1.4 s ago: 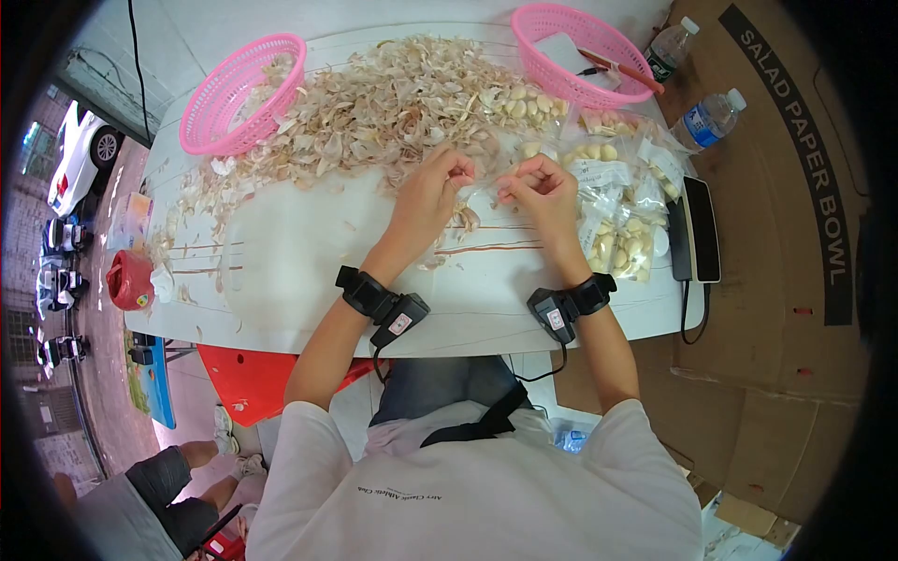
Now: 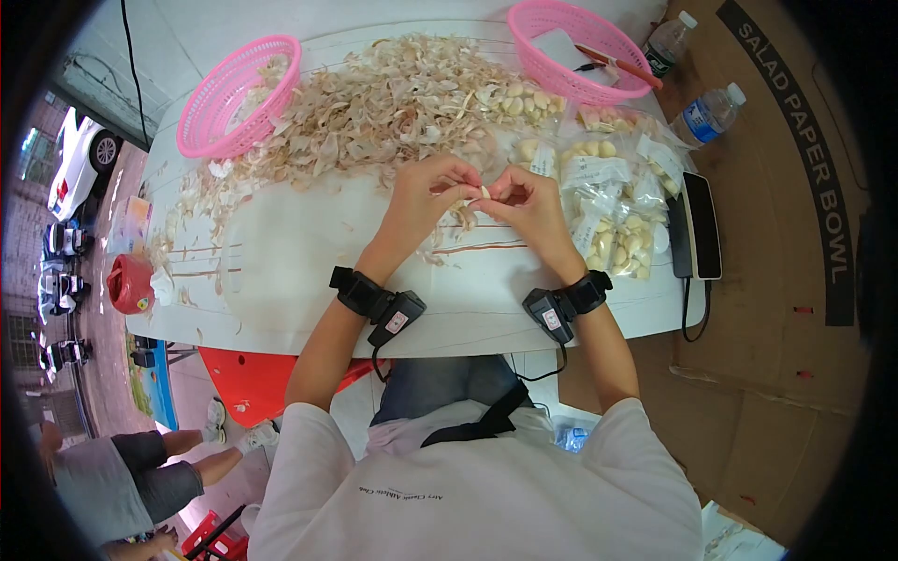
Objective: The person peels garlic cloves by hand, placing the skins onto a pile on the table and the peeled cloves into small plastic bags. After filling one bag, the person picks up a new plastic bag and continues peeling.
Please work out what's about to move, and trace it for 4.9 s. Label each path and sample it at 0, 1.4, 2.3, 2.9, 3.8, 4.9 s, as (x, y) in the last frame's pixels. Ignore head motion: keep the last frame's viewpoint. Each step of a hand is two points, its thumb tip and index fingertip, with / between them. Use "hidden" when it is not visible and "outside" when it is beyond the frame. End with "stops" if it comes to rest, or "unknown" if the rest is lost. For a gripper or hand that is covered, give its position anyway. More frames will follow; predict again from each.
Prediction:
garlic clove: (484, 192) (482, 196) (519, 162) (507, 165) hidden hidden
left hand: (472, 191)/(472, 187) (470, 193)/(470, 189) (463, 189)/(469, 187) (460, 183)/(469, 177) (464, 183)/(481, 164) (457, 176)/(474, 156)
right hand: (476, 202)/(494, 200) (476, 204)/(496, 199) (510, 170)/(501, 159) (509, 171)/(503, 162) (499, 208)/(506, 198) (483, 217)/(480, 201)

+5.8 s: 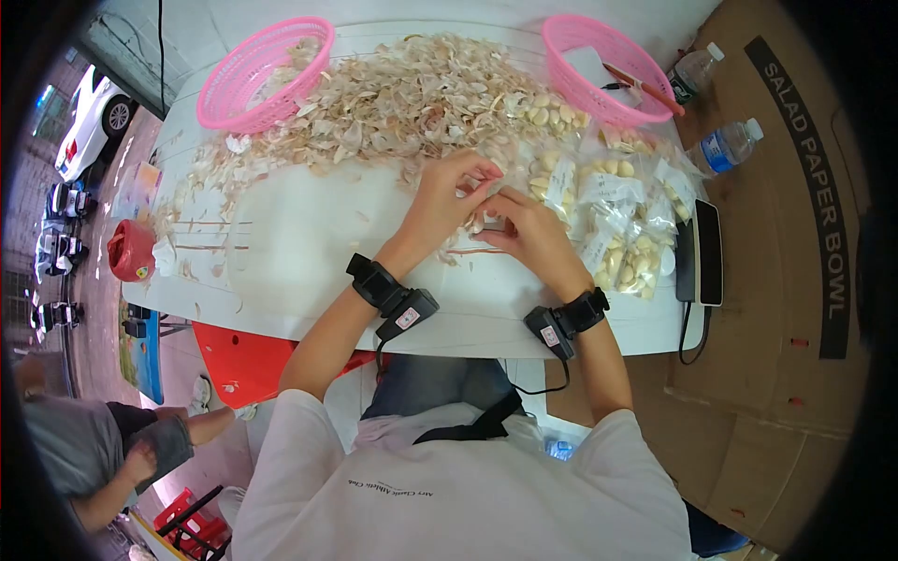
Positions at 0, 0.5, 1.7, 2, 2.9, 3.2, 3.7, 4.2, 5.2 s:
garlic clove: (478, 220) (493, 199) (502, 184) (503, 186) (512, 180) (513, 182) (507, 184) stops
left hand: (489, 185)/(497, 176) (483, 165)/(486, 162) (494, 188)/(499, 166) (495, 188)/(495, 160) (499, 189)/(496, 170) (499, 191)/(499, 180) (494, 175)/(494, 164) (500, 182)/(499, 173) (497, 183)/(499, 175)
right hand: (485, 241)/(485, 216) (491, 214)/(494, 199) (516, 193)/(517, 176) (515, 195)/(516, 180) (522, 191)/(529, 180) (523, 192)/(530, 182) (520, 195)/(524, 183) (508, 197)/(513, 177) (512, 191)/(509, 176)

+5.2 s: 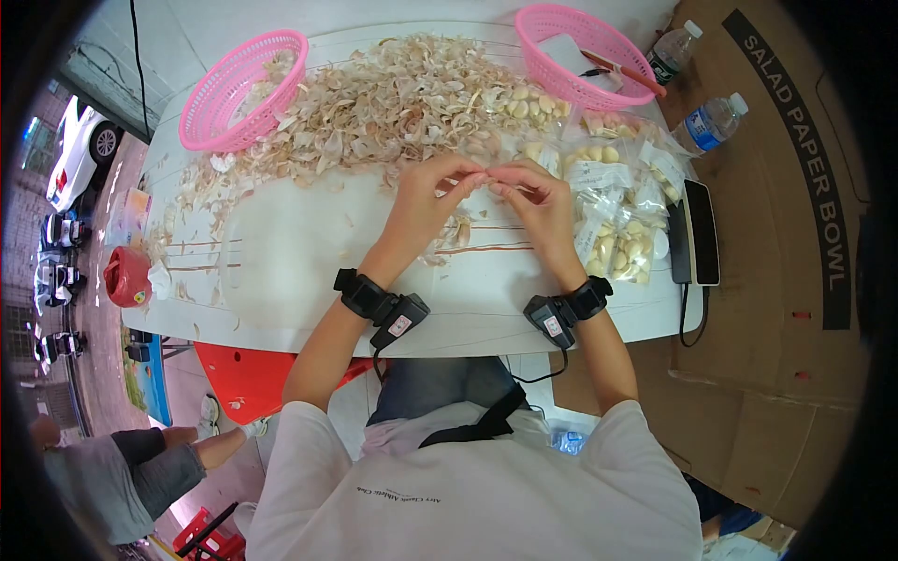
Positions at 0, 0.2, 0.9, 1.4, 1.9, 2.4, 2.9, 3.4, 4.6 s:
garlic clove: (487, 175) (489, 178) (491, 187) (494, 176) (516, 159) (491, 177) (481, 188) stops
left hand: (478, 180)/(480, 171) (480, 184)/(482, 177) (478, 188)/(481, 181) (467, 180)/(469, 175) (454, 182)/(453, 179) (480, 179)/(483, 168) (477, 183)/(478, 179) stops
right hand: (495, 187)/(490, 172) (497, 185)/(492, 170) (487, 197)/(492, 179) (496, 192)/(497, 172) (517, 172)/(520, 150) (494, 187)/(495, 173) (487, 198)/(487, 182) stops

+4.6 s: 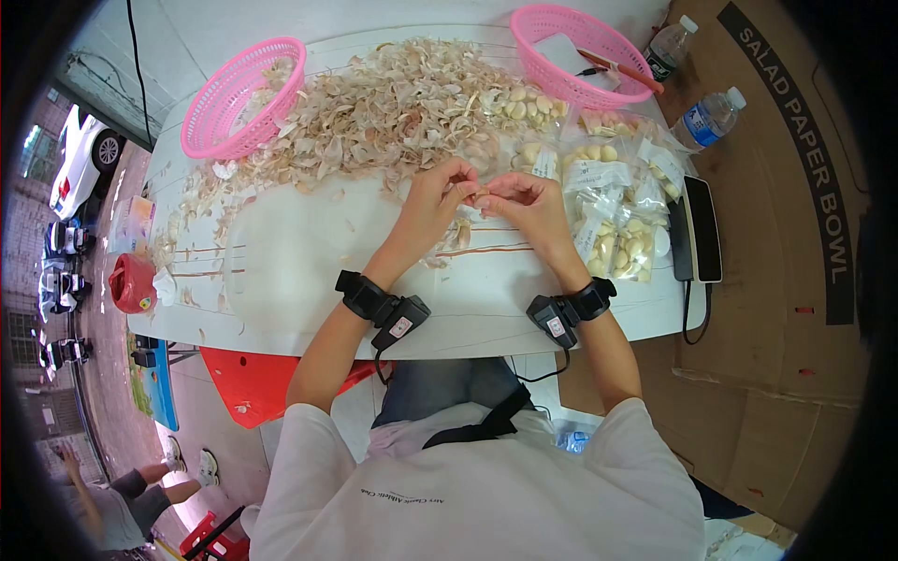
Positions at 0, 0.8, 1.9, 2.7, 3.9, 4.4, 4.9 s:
garlic clove: (478, 195) (507, 171) (480, 188) (486, 185) (485, 189) (485, 196) (494, 183)
left hand: (472, 183)/(471, 183) (470, 180)/(475, 169) (470, 191)/(461, 193) (474, 180)/(473, 175) (462, 200)/(447, 184) (466, 192)/(451, 170) (461, 184)/(460, 171)
right hand: (483, 201)/(483, 190) (520, 169)/(516, 160) (483, 191)/(486, 180) (484, 196)/(480, 178) (485, 202)/(483, 185) (488, 203)/(497, 198) (501, 197)/(504, 187)

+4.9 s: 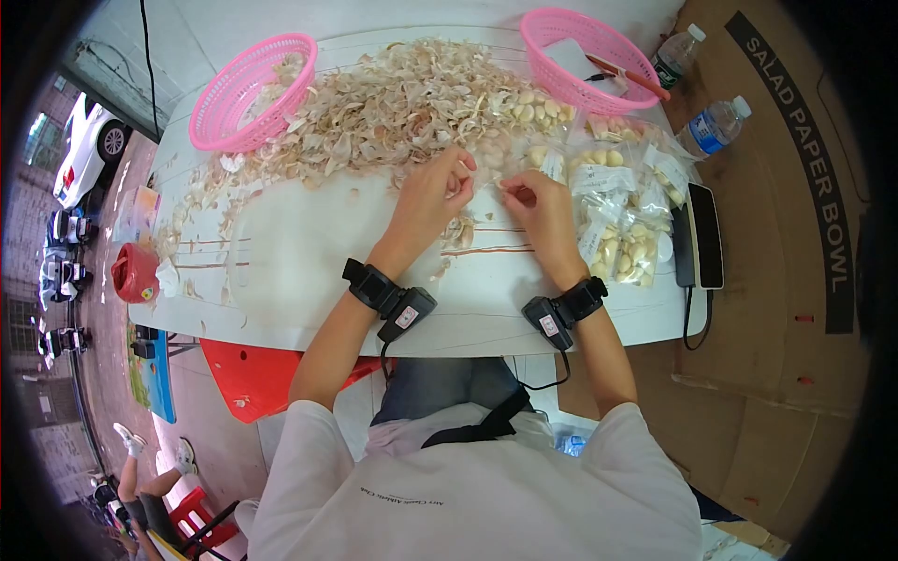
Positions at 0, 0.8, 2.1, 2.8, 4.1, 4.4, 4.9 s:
left hand: (469, 184)/(468, 171) (477, 237)/(461, 216) (477, 186)/(471, 178) (439, 154)/(440, 148) (480, 190)/(480, 185) (476, 191)/(478, 186) (486, 193)/(492, 178)
right hand: (508, 198)/(511, 188) (509, 189)/(516, 171) (485, 201)/(492, 204) (486, 205)/(484, 209) (483, 206)/(494, 204) (480, 212)/(490, 213) (490, 197)/(506, 184)

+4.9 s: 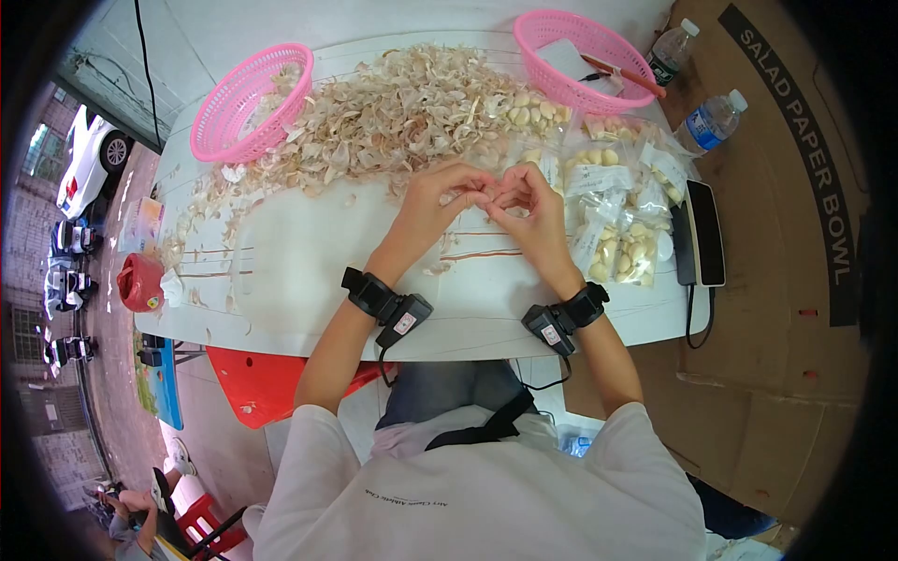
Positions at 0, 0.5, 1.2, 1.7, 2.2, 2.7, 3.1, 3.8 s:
garlic clove: (491, 196) (486, 191) (485, 199) (482, 202) (487, 204) (520, 175) (505, 191) (488, 199)
left hand: (482, 198)/(487, 182) (479, 193)/(477, 177) (474, 187)/(472, 186) (468, 188)/(470, 188) (465, 191)/(469, 190) (467, 195)/(472, 191) (474, 183)/(482, 169) (473, 194)/(476, 187)
right hand: (486, 202)/(501, 188) (486, 200)/(492, 183) (483, 205)/(490, 189) (480, 209)/(487, 195) (485, 215)/(476, 191) (514, 182)/(515, 163) (498, 196)/(500, 172) (484, 212)/(489, 193)

